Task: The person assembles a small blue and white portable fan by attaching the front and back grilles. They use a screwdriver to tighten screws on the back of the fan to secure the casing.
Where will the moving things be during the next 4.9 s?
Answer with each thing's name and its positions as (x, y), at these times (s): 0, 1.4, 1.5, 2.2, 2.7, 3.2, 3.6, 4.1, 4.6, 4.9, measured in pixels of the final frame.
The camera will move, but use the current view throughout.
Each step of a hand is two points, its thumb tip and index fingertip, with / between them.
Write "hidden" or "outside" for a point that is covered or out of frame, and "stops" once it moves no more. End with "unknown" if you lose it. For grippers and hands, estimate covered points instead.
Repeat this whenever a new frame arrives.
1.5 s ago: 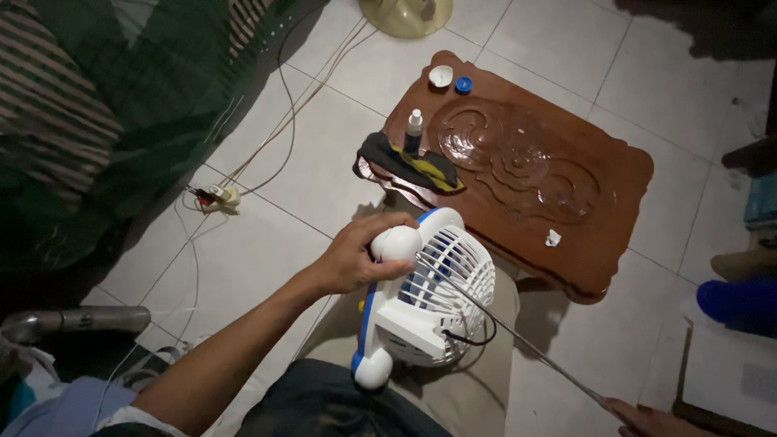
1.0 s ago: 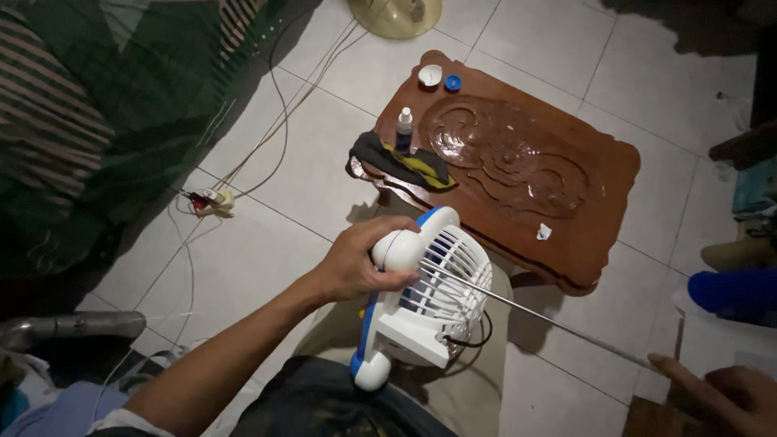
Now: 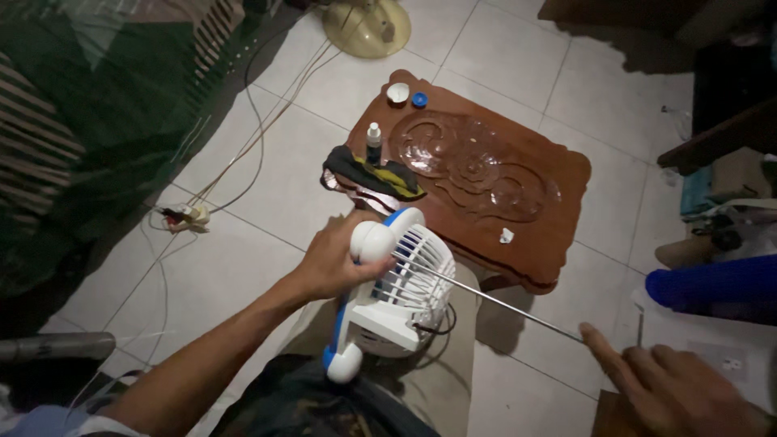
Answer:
long green-handled screwdriver: (540, 322) (560, 330) (558, 339) (563, 337) (563, 333) (562, 329) (564, 338) (552, 337) (551, 335) (552, 330)
left hand: (392, 268)/(381, 229) (404, 271)/(386, 229) stops
right hand: (628, 393)/(599, 341) (656, 387)/(650, 364) (656, 378)/(649, 371) (651, 400)/(657, 366) (649, 384)/(653, 365) (655, 394)/(648, 367) (652, 402)/(661, 377) (636, 404)/(635, 374) (643, 401)/(647, 366) (650, 369)/(645, 353)

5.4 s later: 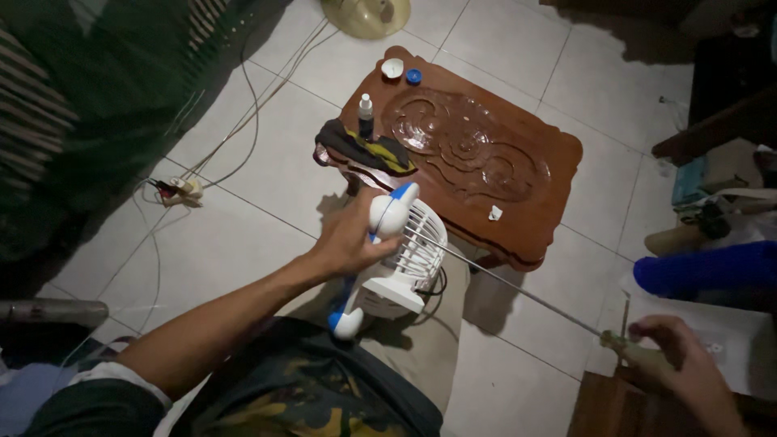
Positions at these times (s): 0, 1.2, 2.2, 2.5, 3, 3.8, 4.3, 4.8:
long green-handled screwdriver: (540, 301) (531, 288) (514, 334) (521, 313) (520, 325) (512, 335) (510, 334) (529, 324)
left hand: (401, 241)/(387, 196) (400, 245)/(397, 195) (390, 259)/(395, 201) (387, 254)/(386, 201) (385, 258)/(390, 207) (380, 263)/(392, 219) (382, 259)/(393, 217) (391, 262)/(392, 216)
right hand: (638, 341)/(639, 326) (611, 340)/(618, 315) (590, 397)/(586, 373) (620, 375)/(616, 341) (601, 391)/(596, 361) (597, 401)/(593, 371) (584, 389)/(574, 369) (636, 383)/(620, 345)

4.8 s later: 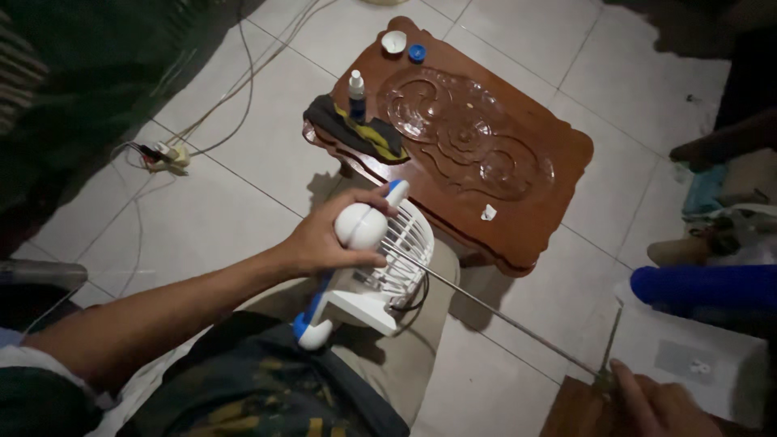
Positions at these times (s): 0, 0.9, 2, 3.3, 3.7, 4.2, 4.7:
long green-handled screwdriver: (524, 329) (516, 324) (507, 334) (514, 319) (515, 314) (506, 326) (517, 323)
left hand: (380, 264)/(386, 213) (380, 252)/(385, 213) (375, 250)/(381, 209) (379, 248)/(381, 212) (371, 239)/(378, 201) (372, 242)/(379, 207) (375, 244)/(382, 202)
right hand: (629, 403)/(618, 363) (594, 388)/(592, 355) (586, 392)/(584, 377) (585, 394)/(577, 365) (617, 393)/(618, 354) (591, 371)/(584, 376) (632, 406)/(619, 363)

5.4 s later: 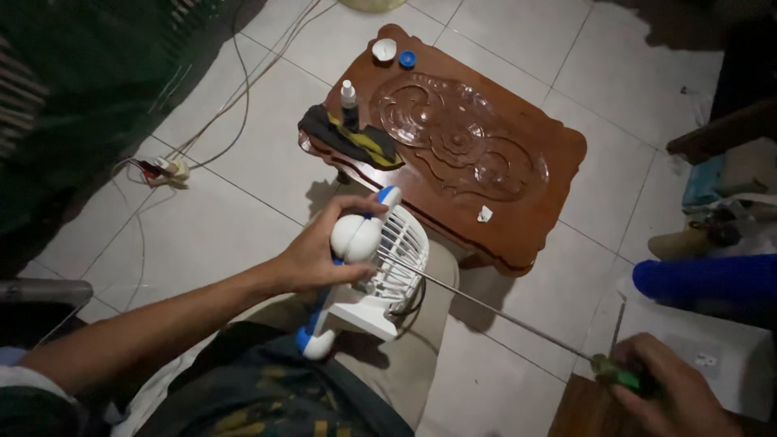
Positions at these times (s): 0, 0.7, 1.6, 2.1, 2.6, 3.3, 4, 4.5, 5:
blue and white portable fan: (368, 269) (369, 283) (370, 280) (367, 282) (386, 281) (367, 258) (386, 254) stops
long green-handled screwdriver: (520, 323) (535, 340) (531, 352) (536, 362) (548, 360) (543, 356) (512, 359) (506, 357) (512, 360)
left hand: (370, 271)/(375, 205) (361, 291)/(381, 222) (388, 300)/(390, 240) (386, 316)/(399, 260) (430, 284)/(453, 276) (398, 300)/(400, 243) (376, 260)/(355, 216) (370, 246)/(351, 213) (376, 241)/(353, 225)
right hand: (614, 390)/(616, 362) (607, 387)/(610, 361) (580, 392)/(582, 370) (573, 387)/(569, 369) (568, 397)/(567, 376) (580, 408)/(576, 382) (586, 412)/(581, 381) (589, 407)/(586, 377) (592, 399)/(591, 371)

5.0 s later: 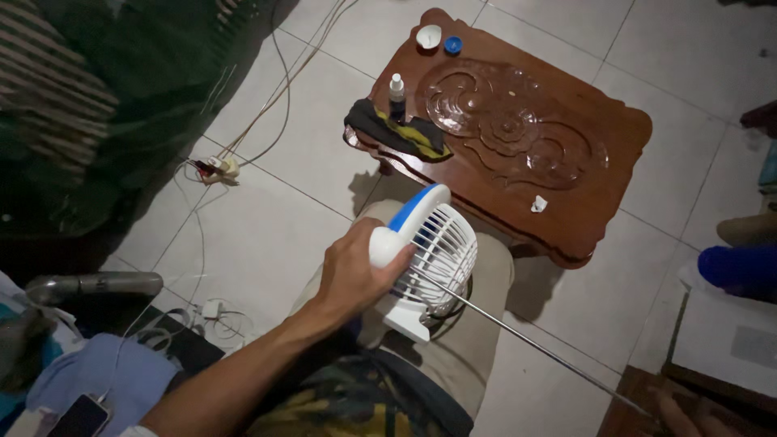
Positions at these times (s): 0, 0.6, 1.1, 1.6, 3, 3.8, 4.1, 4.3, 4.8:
blue and white portable fan: (419, 260) (414, 271) (414, 254) (517, 148) (494, 158) (498, 159) (492, 166) (502, 163) (512, 164)
long green-handled screwdriver: (552, 357) (575, 337) (548, 309) (631, 251) (521, 242) (626, 145) (608, 170) (613, 192) (628, 171)
left hand: (410, 248)/(386, 231) (392, 236)/(370, 229) (406, 222)/(386, 211) (508, 126)/(489, 112) (441, 118)/(456, 130) (469, 118)/(457, 129) (464, 125)/(448, 130) (470, 122)/(455, 128) (484, 127)/(469, 132)
right hand: (642, 401)/(640, 372) (657, 393)/(652, 351) (638, 376)/(643, 340) (702, 334)/(733, 301) (557, 288)/(555, 291) (693, 185)/(689, 162) (679, 217)/(675, 198) (661, 215)/(664, 237) (696, 202)/(698, 186)

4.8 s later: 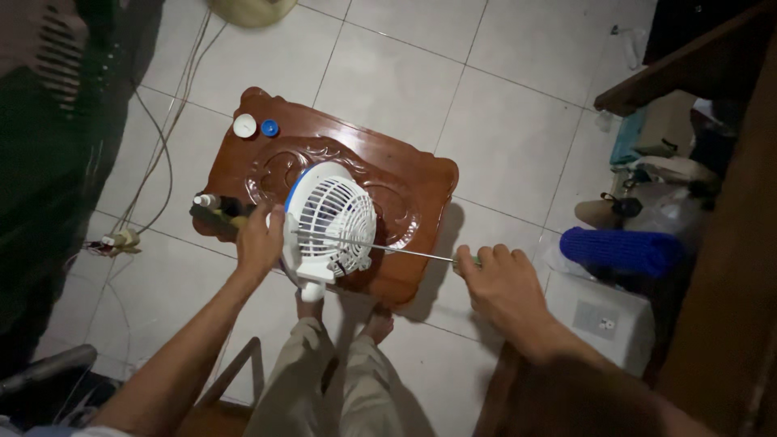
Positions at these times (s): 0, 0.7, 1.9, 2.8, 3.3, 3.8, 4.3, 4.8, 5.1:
blue and white portable fan: (328, 226) (338, 224) stops
long green-handled screwdriver: (401, 250) (430, 259) (430, 270) (446, 282) (449, 275) (446, 290) (454, 290) (463, 280) (457, 279)
left hand: (279, 207)/(277, 203) (289, 216)/(294, 213) (316, 255)/(310, 215) (320, 265)/(318, 221) (318, 266)/(319, 221) (323, 257)/(318, 222) (323, 262)/(325, 226) stops
right hand: (464, 275)/(466, 255) (501, 294)/(497, 269) (505, 294)/(507, 275) (509, 307)/(509, 299) (513, 296)/(524, 281) (528, 304)/(520, 313) (538, 343)/(542, 310) (537, 297)/(538, 304) (536, 305)/(530, 285)

